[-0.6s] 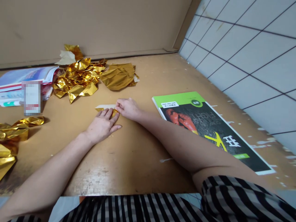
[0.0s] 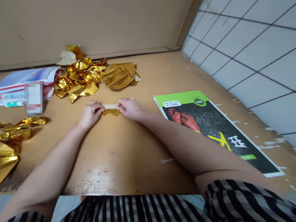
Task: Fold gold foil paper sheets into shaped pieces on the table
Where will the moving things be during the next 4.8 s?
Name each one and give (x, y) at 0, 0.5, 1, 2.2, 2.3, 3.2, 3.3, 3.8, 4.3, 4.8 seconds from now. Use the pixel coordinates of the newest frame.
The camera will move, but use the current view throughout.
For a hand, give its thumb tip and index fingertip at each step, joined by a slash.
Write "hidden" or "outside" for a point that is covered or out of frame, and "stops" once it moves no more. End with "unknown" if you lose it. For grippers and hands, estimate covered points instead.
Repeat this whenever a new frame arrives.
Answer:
left hand: (102, 108)/(105, 110) (101, 107)/(101, 104) (101, 108)/(103, 105) (123, 127)/(121, 113) (123, 128)/(121, 112) (110, 121)/(105, 105) (108, 120)/(103, 104) (116, 127)/(114, 109) (115, 127)/(114, 109) (119, 127)/(117, 111)
right hand: (117, 107)/(116, 108) (117, 106)/(117, 104) (119, 107)/(117, 107) (111, 111)/(110, 112) (112, 109)/(110, 110) (113, 110)/(111, 109) (113, 110)/(111, 109) (112, 110)/(110, 110) (119, 108)/(118, 109) (125, 106)/(124, 107)

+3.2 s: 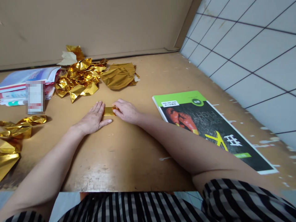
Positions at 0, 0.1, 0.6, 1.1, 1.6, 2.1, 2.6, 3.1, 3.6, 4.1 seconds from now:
left hand: (110, 120)/(105, 104) (108, 119)/(103, 104) (116, 126)/(114, 108) (115, 126)/(113, 108) (119, 126)/(117, 111) (119, 127)/(118, 113) (116, 121)/(113, 110) (110, 113)/(109, 113) (103, 108)/(103, 110) (101, 110)/(100, 109)
right hand: (113, 109)/(111, 108) (113, 109)/(111, 108) (112, 110)/(110, 109) (118, 107)/(117, 109) (125, 105)/(124, 106) (113, 115)/(112, 111) (128, 111)/(125, 112) (124, 108)/(124, 111) (121, 107)/(122, 108) (120, 106)/(119, 107)

